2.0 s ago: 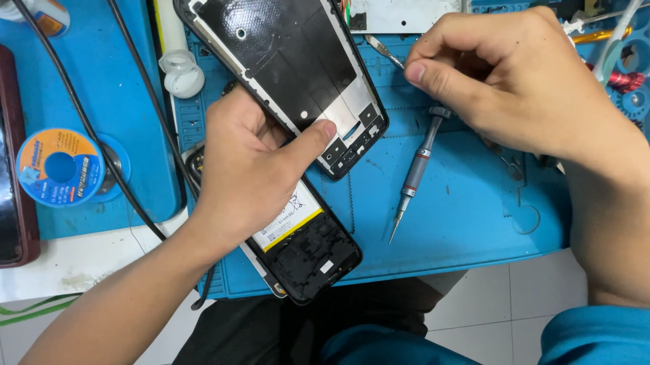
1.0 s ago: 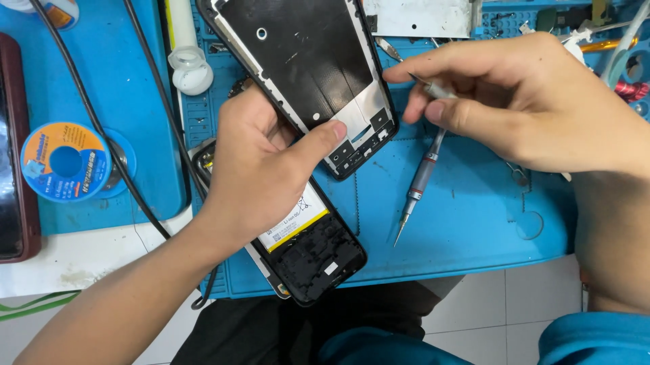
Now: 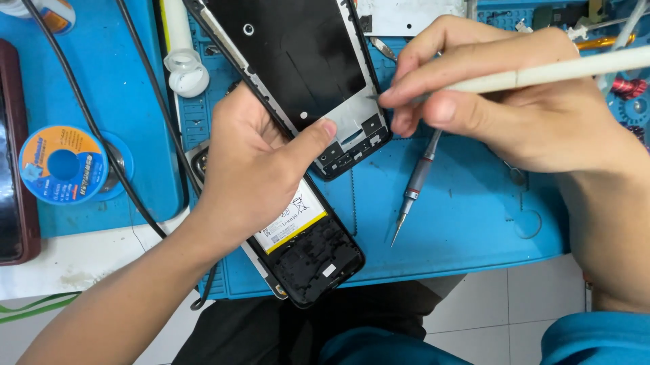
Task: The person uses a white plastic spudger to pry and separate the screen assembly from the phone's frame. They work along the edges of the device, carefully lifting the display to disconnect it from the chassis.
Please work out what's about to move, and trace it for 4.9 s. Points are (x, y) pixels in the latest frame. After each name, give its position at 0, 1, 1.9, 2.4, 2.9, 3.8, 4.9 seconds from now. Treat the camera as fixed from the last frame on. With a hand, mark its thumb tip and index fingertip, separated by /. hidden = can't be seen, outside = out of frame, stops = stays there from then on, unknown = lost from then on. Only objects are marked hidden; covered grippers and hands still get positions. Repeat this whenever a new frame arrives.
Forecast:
white-handled blade tool (spudger): (528, 77) (480, 118) (460, 143) (462, 140) (463, 140) (464, 137) (472, 132)
left hand: (337, 119)/(329, 79) (331, 117)/(330, 82) (330, 117)/(318, 67) (329, 117)/(319, 69) stops
right hand: (429, 110)/(389, 96) (376, 117)/(367, 109) (366, 120)/(361, 114) (367, 115)/(362, 115) (371, 118)/(362, 117) (368, 122)/(360, 116) (371, 127)/(361, 122)

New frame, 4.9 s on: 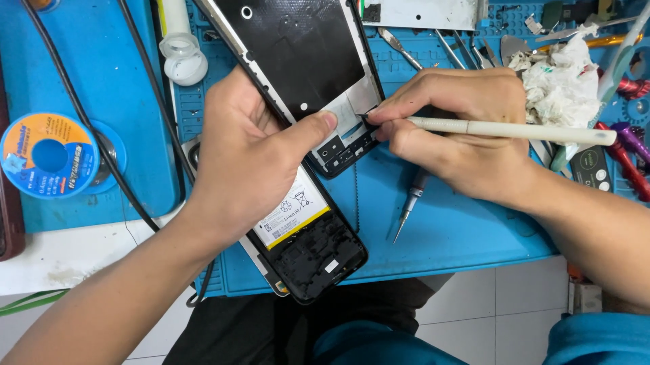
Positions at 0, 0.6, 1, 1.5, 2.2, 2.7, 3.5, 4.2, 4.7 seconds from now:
white-handled blade tool (spudger): (490, 129) (492, 130) (508, 112) (515, 108) (492, 125) (484, 136) (483, 135) (483, 130) (486, 129)
right hand: (383, 121)/(372, 115) (381, 128)/(382, 125) (392, 123)/(388, 124) (403, 109)/(385, 96) (395, 109)/(375, 98) (393, 114)/(376, 105) (392, 113)/(373, 108) stops

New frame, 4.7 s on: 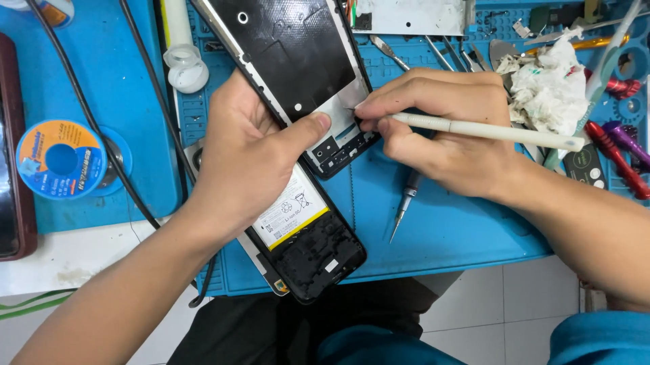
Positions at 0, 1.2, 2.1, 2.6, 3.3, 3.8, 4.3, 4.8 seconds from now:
black and silver phone frame: (286, 51) (279, 52) (279, 49) (286, 43) (286, 46) (273, 40) (296, 48) (307, 48)
white-handled blade tool (spudger): (469, 129) (465, 131) (465, 133) (487, 121) (483, 128) (495, 81) (480, 121) (479, 120)
left hand: (331, 113)/(317, 72) (327, 109)/(311, 56) (326, 108)/(309, 59) (329, 108)/(313, 66) (330, 109)/(317, 72) (315, 101)/(273, 29) (343, 122)/(288, 27) (349, 123)/(281, 14)
right hand: (378, 114)/(361, 112) (374, 114)/(360, 111) (375, 116)/(361, 117) (387, 118)/(372, 123) (388, 116)/(374, 123) (433, 62)/(398, 30) (389, 129)/(387, 93) (390, 128)/(390, 93)

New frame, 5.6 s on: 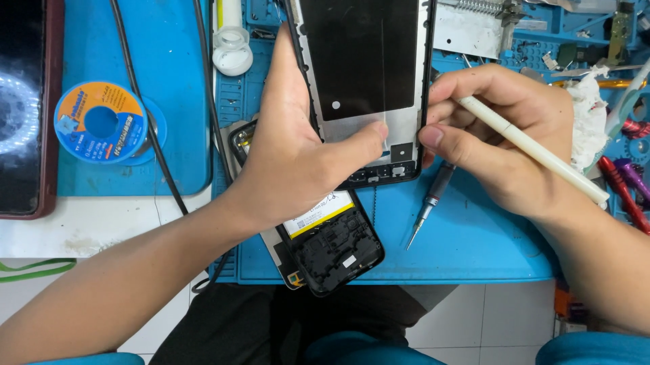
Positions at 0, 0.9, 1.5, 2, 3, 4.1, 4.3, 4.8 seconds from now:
black and silver phone frame: (361, 47) (363, 49) (343, 61) (335, 59) (330, 62) stops
white-handled blade tool (spudger): (514, 135) (506, 121) (531, 138) (483, 161) (462, 178) stops
left hand: (387, 123)/(347, 14) (382, 131)/(365, 34) (371, 97)/(356, 46) (364, 87)/(356, 54) (360, 86)/(356, 52) (356, 90)/(355, 68) stops
right hand: (426, 132)/(431, 100) (434, 101)/(434, 78) (483, 111)/(449, 73) (417, 142)/(415, 137) (405, 146)/(409, 143) (406, 140)/(418, 154) (410, 140)/(421, 156) (413, 140)/(422, 156)

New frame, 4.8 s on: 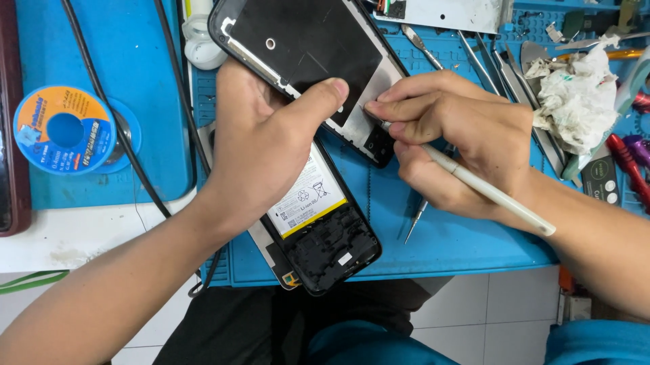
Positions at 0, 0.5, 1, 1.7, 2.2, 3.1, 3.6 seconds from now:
black and silver phone frame: (310, 51) (311, 50) (315, 47) (320, 42) (321, 43) (313, 49) (314, 51)
white-handled blade tool (spudger): (460, 171) (470, 172) (481, 167) (511, 146) (496, 151) (464, 171) (468, 171)
left hand: (343, 78)/(338, 51) (343, 76)/(335, 48) (346, 77)/(340, 47) (350, 77)/(336, 44) (353, 76)/(336, 36) (347, 75)/(340, 37) (348, 77)/(343, 50)
right hand: (407, 130)/(418, 146) (413, 134)/(424, 148) (430, 139)/(438, 148) (440, 135)/(447, 142) (418, 129)/(421, 131) (404, 130)/(415, 143) (410, 131)/(423, 147)

